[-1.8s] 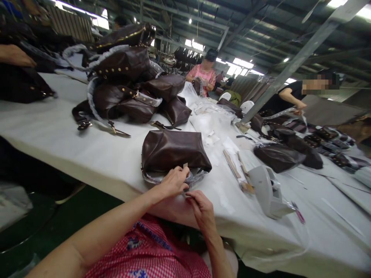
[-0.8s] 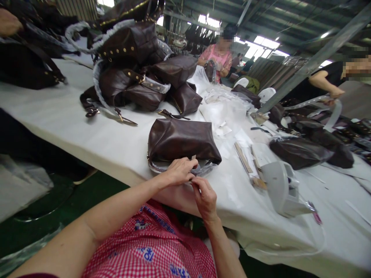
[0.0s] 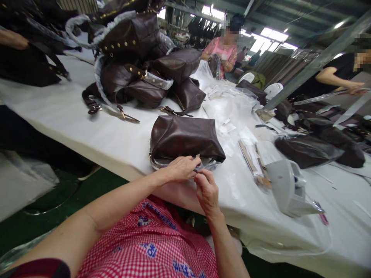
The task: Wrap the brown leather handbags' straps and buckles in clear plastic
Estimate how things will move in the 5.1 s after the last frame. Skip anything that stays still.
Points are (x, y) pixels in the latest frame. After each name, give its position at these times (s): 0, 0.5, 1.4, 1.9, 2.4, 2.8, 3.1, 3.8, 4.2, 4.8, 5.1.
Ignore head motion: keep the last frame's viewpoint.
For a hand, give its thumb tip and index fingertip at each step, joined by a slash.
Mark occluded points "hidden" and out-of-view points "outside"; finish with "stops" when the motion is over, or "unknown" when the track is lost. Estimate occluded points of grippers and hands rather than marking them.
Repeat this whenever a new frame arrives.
left hand: (197, 173)/(199, 166) (191, 174)/(196, 172) (192, 176)/(188, 175) (190, 176)/(190, 179) (191, 176)/(191, 175) (193, 175)/(192, 173) (194, 177)/(194, 175) (191, 174)/(193, 174) (191, 171)/(192, 169) (192, 174)/(193, 170) (191, 174)/(194, 169)
right hand: (198, 178)/(193, 178) (199, 180)/(193, 180) (198, 176)/(193, 173) (196, 176)/(193, 176) (198, 175)/(194, 178) (199, 177)/(195, 176) (201, 180)/(195, 177) (202, 180)/(197, 178) (203, 185)/(202, 185) (197, 177)/(197, 179) (193, 188)/(193, 182)

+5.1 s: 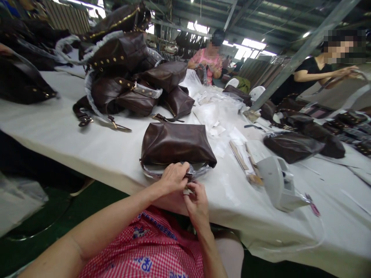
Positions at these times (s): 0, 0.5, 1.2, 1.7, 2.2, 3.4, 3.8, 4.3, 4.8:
left hand: (184, 179)/(187, 174) (179, 173)/(182, 168) (179, 178)/(184, 171) (180, 179)/(184, 172) (179, 181)/(185, 176) (185, 183)/(187, 177) (175, 186)/(187, 184) (182, 190)/(187, 182) (170, 185)/(189, 187)
right hand: (187, 193)/(186, 187) (190, 188)/(189, 192) (193, 183)/(189, 184) (190, 179)/(185, 182) (193, 182)/(186, 183) (189, 188)/(184, 175) (189, 187)/(184, 180) stops

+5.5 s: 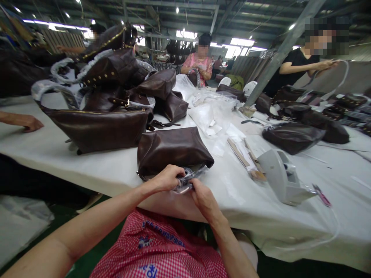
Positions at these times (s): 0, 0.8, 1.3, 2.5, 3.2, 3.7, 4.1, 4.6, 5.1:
left hand: (179, 182)/(186, 181) (182, 187)/(186, 183) (181, 184)/(186, 182) (181, 187)/(186, 186) (184, 192)/(188, 186) (185, 183)/(185, 183) (185, 184)/(187, 185) stops
right hand: (192, 189)/(187, 184) (186, 190)/(186, 181) (195, 192)/(194, 190) (195, 191)/(188, 191) (195, 189)/(185, 189) (191, 183)/(186, 185) (191, 185)/(188, 191) (192, 184)/(190, 191) (194, 182)/(192, 178)

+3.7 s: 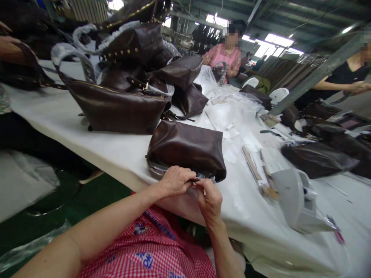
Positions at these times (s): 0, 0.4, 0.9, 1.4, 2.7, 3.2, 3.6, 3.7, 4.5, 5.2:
brown leather handbag with plastic-wrapped strap: (187, 150) (187, 151) (187, 151) (187, 151) (188, 151) (180, 150) (178, 149) (177, 149) (192, 152) (191, 151)
left hand: (192, 183)/(192, 182) (192, 184)/(194, 185) (192, 185)/(193, 185) (195, 185)/(193, 185) (195, 185)/(194, 184) (198, 181)/(196, 180) (198, 180)/(197, 175) (198, 180)/(197, 174) (203, 188)/(203, 188) (201, 188)/(202, 187)
right hand: (200, 185)/(194, 186) (200, 187)/(195, 192) (201, 186)/(197, 192) (203, 185)/(202, 180) (201, 191)/(197, 193) (336, 196)/(327, 194) unknown

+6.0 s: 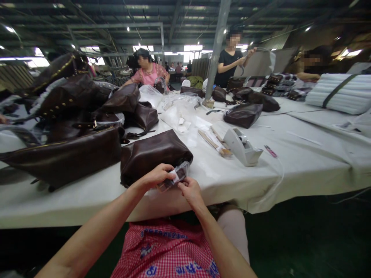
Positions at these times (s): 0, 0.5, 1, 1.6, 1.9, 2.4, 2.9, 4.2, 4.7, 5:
brown leather handbag with plastic-wrapped strap: (155, 156) (153, 158) (151, 155) (153, 149) (156, 150) (156, 150) (156, 152) (150, 159) stops
left hand: (175, 178)/(176, 177) (175, 177)/(177, 176) (173, 176)/(175, 174) (172, 169)/(172, 167) (174, 173)/(174, 170) (173, 172)/(174, 170) (174, 172)/(174, 171) (176, 174)/(176, 177) stops
right hand: (177, 184)/(178, 184) (176, 179)/(177, 182) (176, 185)/(177, 180) (179, 184)/(179, 177) (178, 181)/(177, 176) (175, 184)/(172, 176) (171, 189)/(167, 178) (245, 155)/(241, 152) (248, 136)/(253, 136) (256, 133)/(257, 135)

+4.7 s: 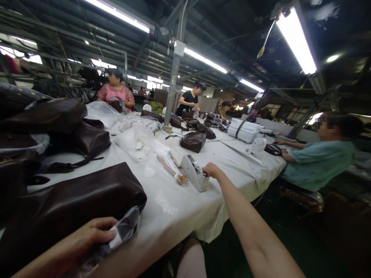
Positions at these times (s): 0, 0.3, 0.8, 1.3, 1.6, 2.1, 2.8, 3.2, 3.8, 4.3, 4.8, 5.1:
brown leather handbag with plastic-wrapped strap: (75, 212) (76, 213) (82, 201) (92, 199) (89, 201) (83, 207) (78, 211) (86, 208) (78, 217) (85, 215) stops
left hand: (120, 230)/(120, 233) (120, 228)/(122, 232) (126, 212)/(126, 210) (127, 217)/(128, 215) (122, 222)/(127, 218) (119, 225)/(125, 221) (119, 223)/(127, 220) (120, 224)/(128, 215) (131, 244)/(136, 240) (144, 277)/(145, 271) outside (120, 268)/(119, 270)
right hand: (199, 164)/(203, 165) (205, 162)/(205, 164) (206, 199)/(205, 202) (180, 236)/(183, 241) (137, 212)/(134, 212) (138, 227)/(136, 208) (122, 245)/(128, 220) (137, 241)/(137, 224) (169, 232)/(168, 236) (163, 246)/(159, 249) (160, 255)/(153, 257) (162, 270)/(158, 276)

